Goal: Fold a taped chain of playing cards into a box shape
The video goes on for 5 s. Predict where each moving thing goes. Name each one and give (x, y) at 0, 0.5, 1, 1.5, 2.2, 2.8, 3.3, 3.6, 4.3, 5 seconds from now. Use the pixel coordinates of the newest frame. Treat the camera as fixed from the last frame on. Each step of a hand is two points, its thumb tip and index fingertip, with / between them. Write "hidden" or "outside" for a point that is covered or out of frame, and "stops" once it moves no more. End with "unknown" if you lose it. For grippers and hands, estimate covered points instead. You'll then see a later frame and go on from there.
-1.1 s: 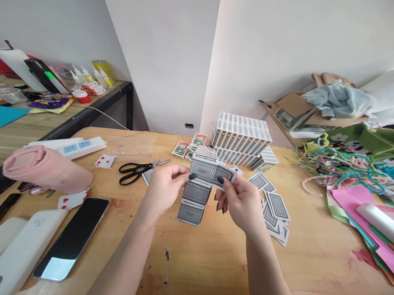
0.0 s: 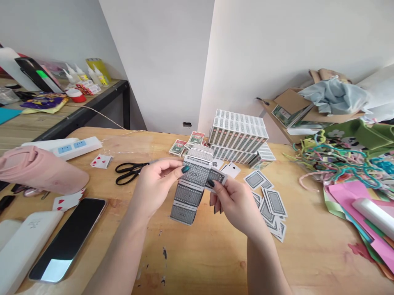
box of joined playing cards: (193, 184) (193, 185) (193, 184) (199, 195) (194, 202) (193, 199) (194, 186) (192, 180) (190, 194) (190, 195)
left hand: (187, 168)/(188, 166) (188, 171)/(188, 170) (187, 173)/(190, 172) (195, 173)/(196, 173) (198, 167)/(200, 175) (204, 178)/(208, 171) (202, 174)/(201, 176) (205, 178)/(204, 189) (202, 173)/(199, 173) (197, 172)/(196, 181)
right hand: (214, 182)/(215, 202) (221, 180)/(218, 191) (222, 182)/(220, 192) (222, 185)/(224, 201) (213, 183)/(209, 189) (215, 178)/(214, 192) (216, 185)/(213, 191) (214, 187)/(209, 183) (203, 182)/(205, 185) (204, 183)/(211, 199)

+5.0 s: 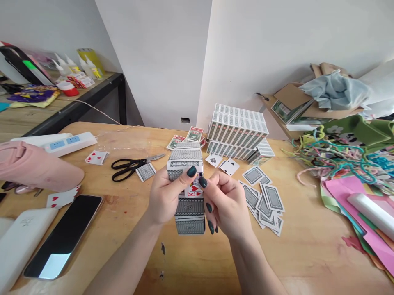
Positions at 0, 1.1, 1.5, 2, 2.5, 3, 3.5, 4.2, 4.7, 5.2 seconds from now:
box of joined playing cards: (188, 192) (190, 188) (190, 188) (189, 191) (198, 201) (199, 201) (202, 186) (202, 180) (201, 178) (199, 170)
left hand: (195, 169)/(194, 177) (192, 162)/(192, 164) (186, 157)/(198, 159) (194, 175)/(195, 169) (201, 182)/(206, 167) (203, 184)/(208, 172) (209, 184)/(188, 148) (191, 156)/(185, 161) (190, 154)/(198, 160) (182, 156)/(185, 154)
right hand: (203, 180)/(210, 196) (199, 194)/(201, 185) (197, 184)/(202, 174) (196, 199)/(193, 184) (201, 188)/(214, 151) (201, 189)/(212, 157) (204, 185)/(215, 157) (213, 173)/(205, 165) (225, 181)/(216, 186) (212, 190)/(208, 199)

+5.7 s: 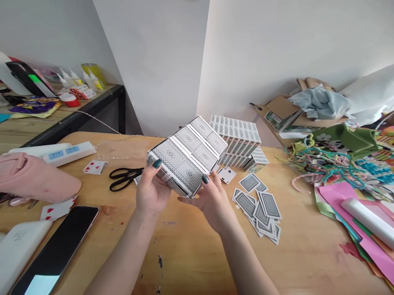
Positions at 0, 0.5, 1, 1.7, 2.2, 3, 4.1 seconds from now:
box of joined playing cards: (188, 157) (206, 155) (196, 159) (200, 165) (201, 163) (202, 162) (205, 161)
left hand: (161, 161)/(162, 149) (188, 174)/(173, 148) (198, 189)/(181, 153) (196, 188)/(190, 162) (196, 187)/(196, 170) (207, 187)/(207, 193) (212, 193)/(214, 188)
right hand: (201, 177)/(203, 165) (206, 178)/(209, 163) (199, 190)/(203, 166) (198, 185)/(206, 164) (201, 180)/(211, 166) (202, 179)/(213, 164) (212, 180)/(218, 173)

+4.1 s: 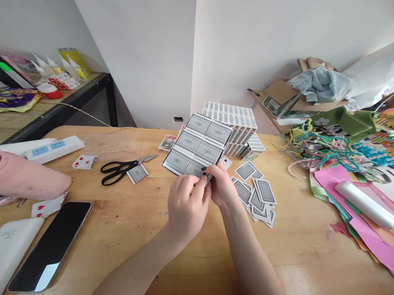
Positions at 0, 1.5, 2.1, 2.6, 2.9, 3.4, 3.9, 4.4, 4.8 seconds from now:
box of joined playing cards: (198, 150) (191, 152) (190, 154) (189, 157) stops
left hand: (205, 183)/(207, 178) (198, 177)/(202, 179) (200, 176)/(200, 176) (191, 182)/(201, 179) (193, 182)/(193, 174) (194, 182)/(185, 156) (195, 182)/(185, 157) (190, 182)/(181, 155) (191, 184)/(181, 156)
right hand: (205, 169)/(212, 163) (203, 166)/(204, 156) (197, 171)/(196, 163) (199, 181)/(197, 168) (199, 180)/(198, 169) (199, 180)/(197, 168) (199, 181)/(210, 171) (196, 181)/(194, 182) (196, 185)/(197, 186)

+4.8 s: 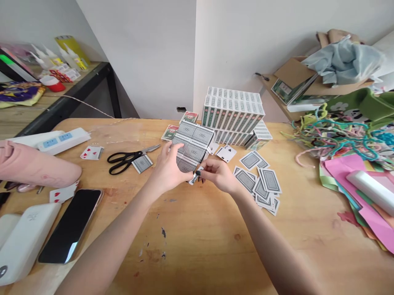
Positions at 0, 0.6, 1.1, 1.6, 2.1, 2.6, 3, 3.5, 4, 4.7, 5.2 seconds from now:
box of joined playing cards: (191, 148) (192, 149) (191, 149) (191, 150) (191, 149) (191, 149) (191, 149) (191, 150) (189, 165) (184, 165) (199, 164)
left hand: (193, 173)/(183, 146) (193, 174)/(184, 146) (191, 174)/(184, 146) (192, 175)/(185, 147) (191, 174)/(183, 147) (191, 174)/(184, 147) (192, 174)/(184, 147) (189, 177)/(182, 148) (177, 182)/(187, 168) (167, 191)/(170, 193) (174, 183)/(179, 179)
right hand: (199, 174)/(199, 175) (201, 176)/(200, 175) (197, 172)/(196, 180) (198, 178)/(200, 181) (196, 176)/(198, 179) (197, 174)/(200, 177) (193, 173)/(199, 178) (196, 177)/(200, 170) (182, 191)/(184, 187) (181, 186)/(182, 190) (190, 182)/(187, 179)

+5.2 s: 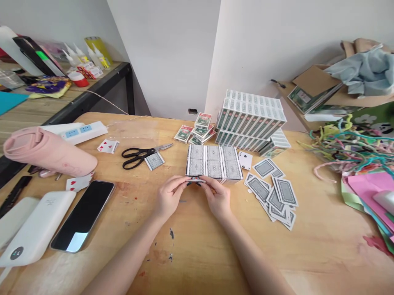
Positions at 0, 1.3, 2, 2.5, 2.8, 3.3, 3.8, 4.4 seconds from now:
left hand: (186, 183)/(191, 179) (192, 179)/(191, 168) (200, 179)/(195, 154) (199, 180)/(197, 155) (204, 183)/(199, 151) (210, 181)/(206, 149) (212, 181)/(205, 153) (208, 178)/(206, 152)
right hand: (201, 184)/(199, 180) (202, 186)/(208, 185) (204, 183)/(207, 184) (199, 189)/(202, 186) (201, 184)/(202, 186) (203, 185)/(206, 186) (204, 185)/(207, 183) (204, 182)/(208, 183)

